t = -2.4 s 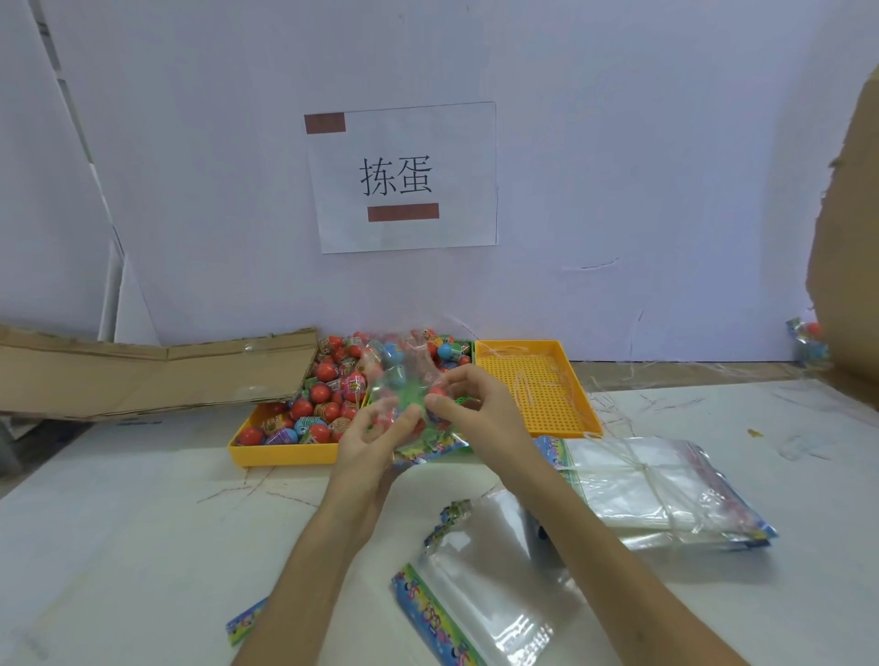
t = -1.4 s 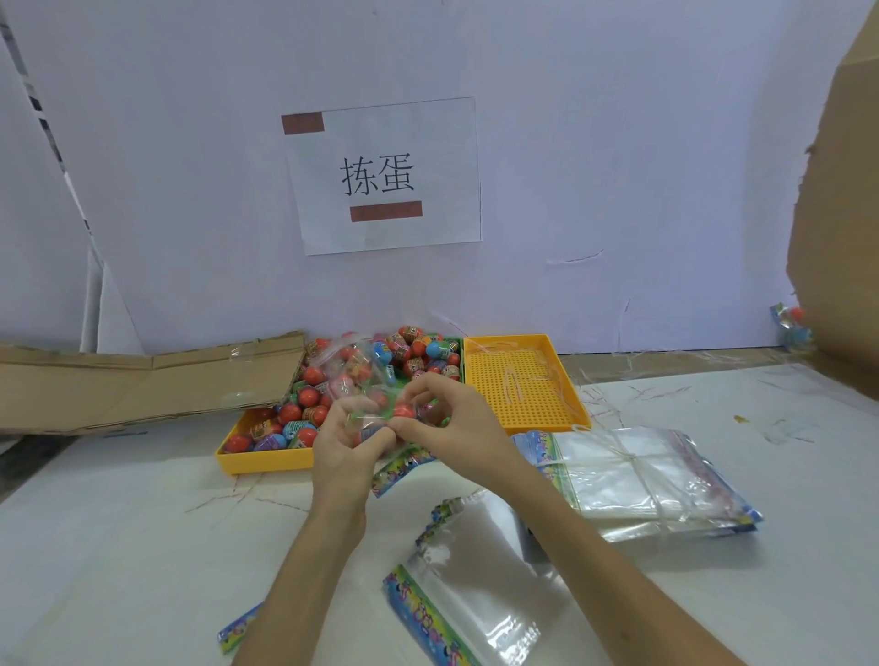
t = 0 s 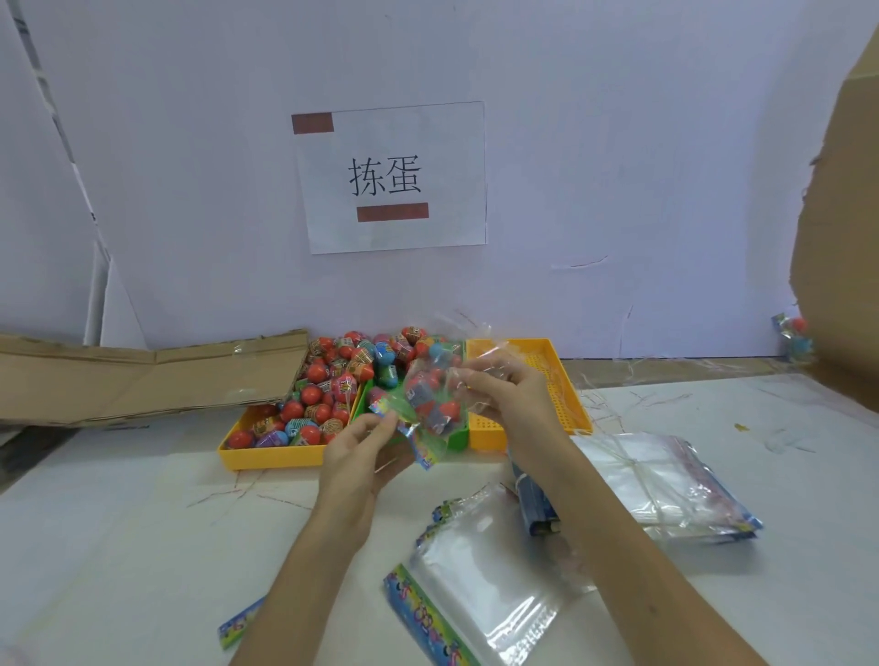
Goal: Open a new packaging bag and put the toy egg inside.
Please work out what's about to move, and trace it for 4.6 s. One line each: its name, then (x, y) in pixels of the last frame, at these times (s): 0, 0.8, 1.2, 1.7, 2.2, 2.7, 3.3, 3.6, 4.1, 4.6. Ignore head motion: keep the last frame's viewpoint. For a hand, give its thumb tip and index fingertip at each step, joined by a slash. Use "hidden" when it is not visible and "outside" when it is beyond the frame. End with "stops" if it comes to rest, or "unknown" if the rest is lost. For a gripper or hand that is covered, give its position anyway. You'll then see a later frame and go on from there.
clear packaging bag with colorful header and toy eggs: (429, 394) (409, 432) (412, 432) (380, 407) (370, 410) (362, 407) (354, 425) (355, 419) (377, 403) (401, 393)
red toy egg with pink wrapper: hidden (431, 417) (432, 417) (431, 377) hidden hidden (429, 416) stops
left hand: (397, 419)/(400, 430) (355, 403)/(374, 436) (359, 400)/(367, 439) (312, 406)/(340, 425) (295, 413)/(325, 433) (292, 414)/(322, 424) (293, 416)/(322, 436) (289, 416)/(319, 433) (310, 405)/(329, 397) (368, 407)/(367, 388)
right hand: (458, 379)/(462, 371) (442, 377)/(443, 395) (445, 374)/(450, 390) (445, 352)/(437, 369) (405, 404)/(405, 437) (406, 406)/(410, 439) (365, 444)/(364, 463) (375, 448)/(370, 457) (391, 432)/(393, 435) (409, 392)/(415, 381)

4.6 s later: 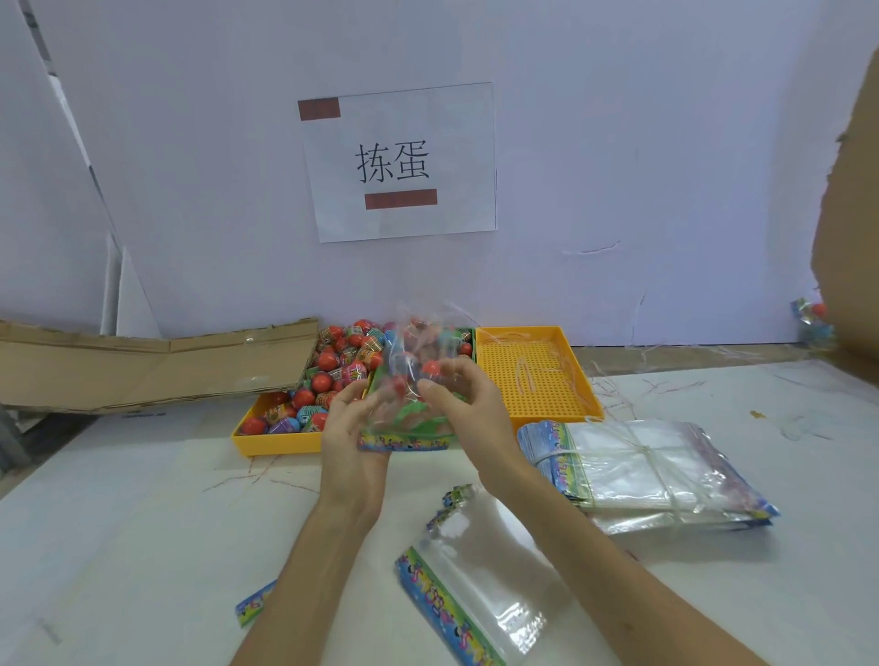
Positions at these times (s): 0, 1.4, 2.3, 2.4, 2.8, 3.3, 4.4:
clear packaging bag with colorful header and toy eggs: (411, 380) (407, 397) (398, 400) (396, 399) (418, 404) (394, 397) (353, 397)
left hand: (378, 394)/(377, 376) (394, 396)/(395, 385) (355, 383)/(382, 381) (346, 384)/(375, 384) (380, 377)/(385, 390) (385, 388)/(400, 390) (345, 399)/(355, 405)
right hand: (418, 379)/(424, 368) (408, 399)/(413, 387) (426, 382)/(432, 388) (426, 380)/(432, 391) (454, 372)/(450, 375) (468, 368)/(456, 361) (433, 392)/(434, 372)

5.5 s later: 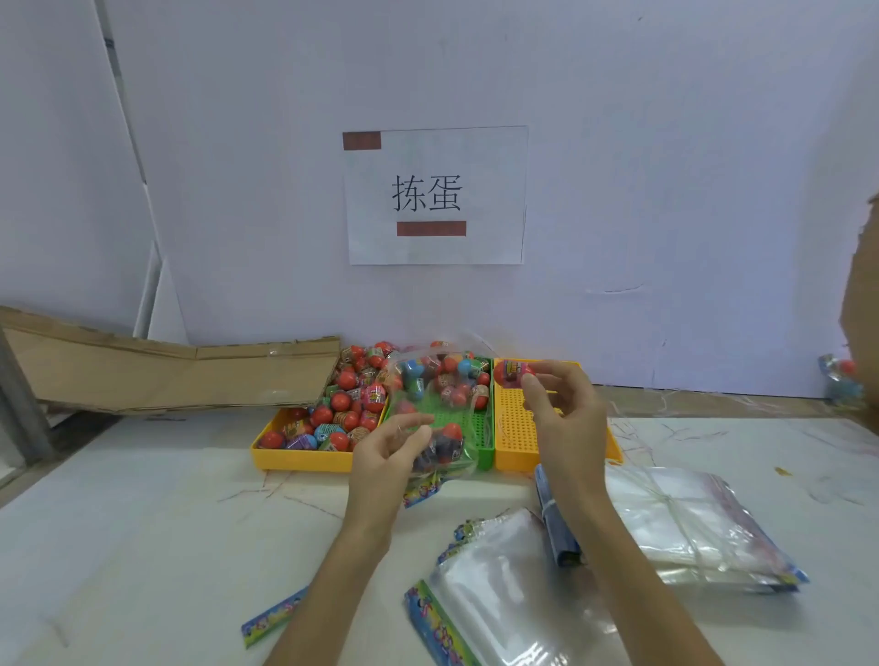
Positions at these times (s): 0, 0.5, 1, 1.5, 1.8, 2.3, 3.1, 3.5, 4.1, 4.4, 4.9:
clear packaging bag with colorful header and toy eggs: (439, 423) (450, 437) (446, 442) (437, 444) (394, 428) (359, 434) (439, 436) (460, 440) (450, 439) (442, 440) (455, 450)
red toy egg with pink wrapper: (512, 372) (473, 398) (445, 430) (416, 426) (366, 405) (334, 411) (418, 426) (438, 432) (429, 426) (422, 425) (442, 439)
red toy egg with pink wrapper: (405, 409) (405, 409) (405, 409) (405, 409) (405, 409) (407, 408) (497, 384) (496, 391) (467, 435) (456, 428) (459, 427)
left hand: (426, 428)/(435, 420) (453, 447)/(450, 407) (461, 434)/(455, 414) (430, 415)/(434, 427) (372, 401)/(394, 424) (331, 416)/(353, 428) (431, 418)/(437, 422) (455, 428)/(457, 420) (444, 423)/(448, 417) (429, 417)/(441, 414) (471, 462)/(460, 416)
right hand: (528, 373)/(529, 366) (471, 400)/(474, 389) (462, 408)/(447, 422) (484, 405)/(466, 383) (501, 408)/(495, 378) (404, 427)/(398, 402) (500, 386)/(503, 370) (493, 395)/(501, 382) (474, 409)/(464, 409) (455, 415)/(477, 390) (457, 422)/(465, 410)

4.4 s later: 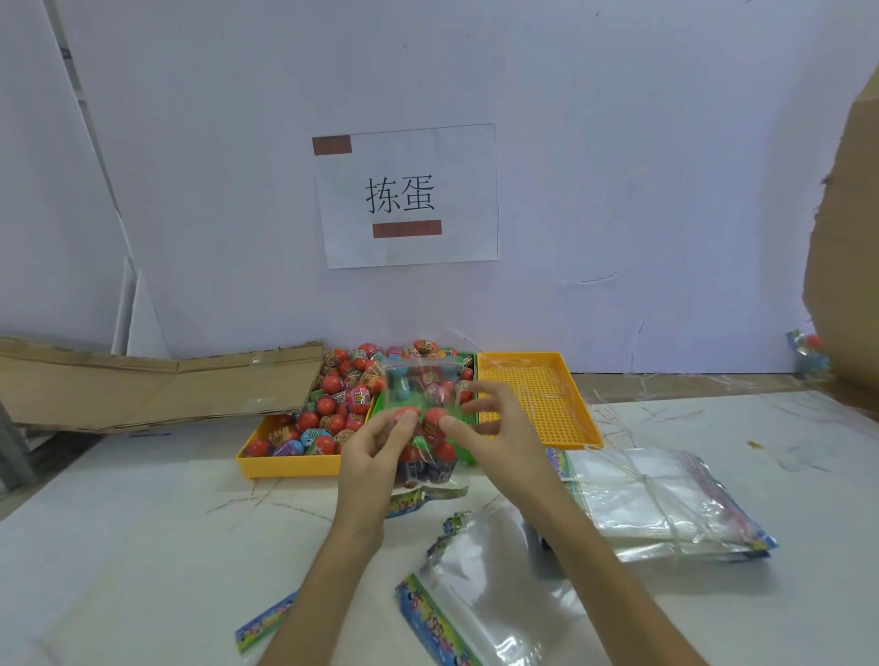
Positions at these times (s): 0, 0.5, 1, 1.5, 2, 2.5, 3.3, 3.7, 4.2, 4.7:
clear packaging bag with colorful header and toy eggs: (424, 437) (438, 445) (424, 435) (445, 442) (435, 450) (441, 469) (440, 495) (443, 503) (448, 508) (447, 512)
red toy egg with pink wrapper: (404, 423) (425, 435) (406, 425) (429, 428) (421, 438) (423, 453) (432, 476) (439, 484) stops
red toy egg with pink wrapper: (435, 423) (438, 422) (440, 422) (467, 421) (450, 445) (455, 452) (454, 484) (456, 488) (457, 492) (459, 496)
left hand: (411, 415)/(422, 411) (455, 456)/(442, 411) (434, 441)/(428, 411) (450, 442)/(445, 413) (408, 417)/(430, 413) (397, 415)/(414, 416) (427, 430)/(438, 426) (431, 439)/(450, 427) (437, 435)/(459, 425) (441, 438)/(460, 427)
right hand: (436, 411)/(457, 385) (439, 417)/(446, 405) (429, 428)/(451, 391) (451, 442)/(459, 391) (450, 414)/(454, 408) (458, 406)/(460, 417) (437, 422)/(431, 415) (432, 425)/(425, 421) (440, 421)/(434, 426) (445, 419)/(441, 426)

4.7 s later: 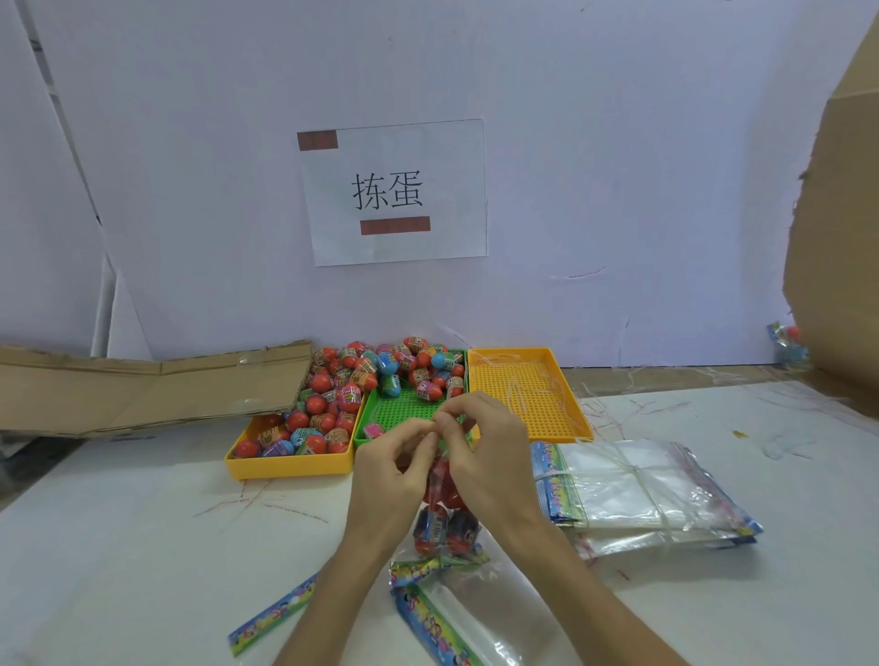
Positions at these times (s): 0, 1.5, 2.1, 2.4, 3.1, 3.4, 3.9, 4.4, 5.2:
left hand: (433, 435)/(453, 423) (432, 433)/(450, 421) (428, 432)/(448, 424) (431, 434)/(457, 425) (417, 429)/(438, 423) (418, 432)/(439, 423) (420, 434)/(441, 423) (418, 432)/(437, 425) (426, 433)/(450, 424)
right hand: (437, 415)/(433, 422) (433, 417)/(427, 421) (428, 425)/(423, 424) (432, 424)/(428, 428) (428, 423)/(419, 414) (422, 424)/(417, 413) (426, 419)/(420, 415) (422, 423)/(418, 416) (430, 425)/(432, 429)

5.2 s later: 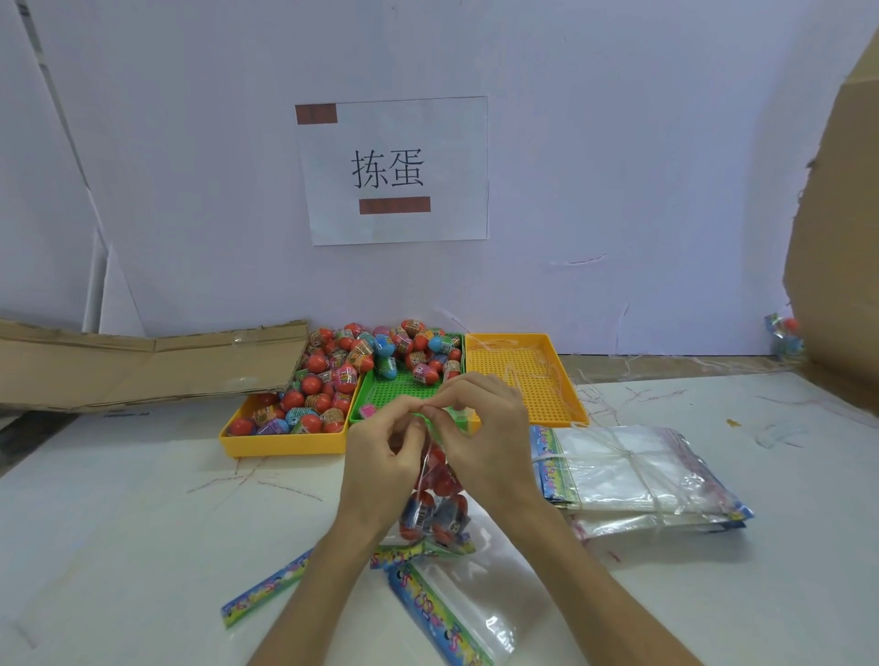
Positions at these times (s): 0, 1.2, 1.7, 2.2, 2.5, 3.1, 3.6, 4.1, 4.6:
clear packaging bag with colorful header and toy eggs: (433, 494) (414, 472) (432, 484) (419, 480) stops
red toy egg with pink wrapper: (430, 468) (399, 449) hidden hidden hidden hidden hidden hidden hidden
red toy egg with pink wrapper: (446, 479) (429, 453) (433, 457) (422, 458) stops
left hand: (422, 414)/(447, 405) (373, 404)/(378, 391) (424, 413)/(434, 401) (414, 414)/(417, 402) (416, 415)/(417, 402) (406, 413)/(412, 401) (414, 417)/(418, 403) (412, 420)/(417, 406) (418, 418)/(421, 399)
right hand: (426, 406)/(428, 410) (441, 395)/(442, 403) (434, 399)/(422, 403) (429, 411)/(412, 401) (431, 413)/(410, 402) (430, 414)/(409, 406) (434, 413)/(413, 404) (431, 414)/(412, 409) (430, 417)/(411, 402)

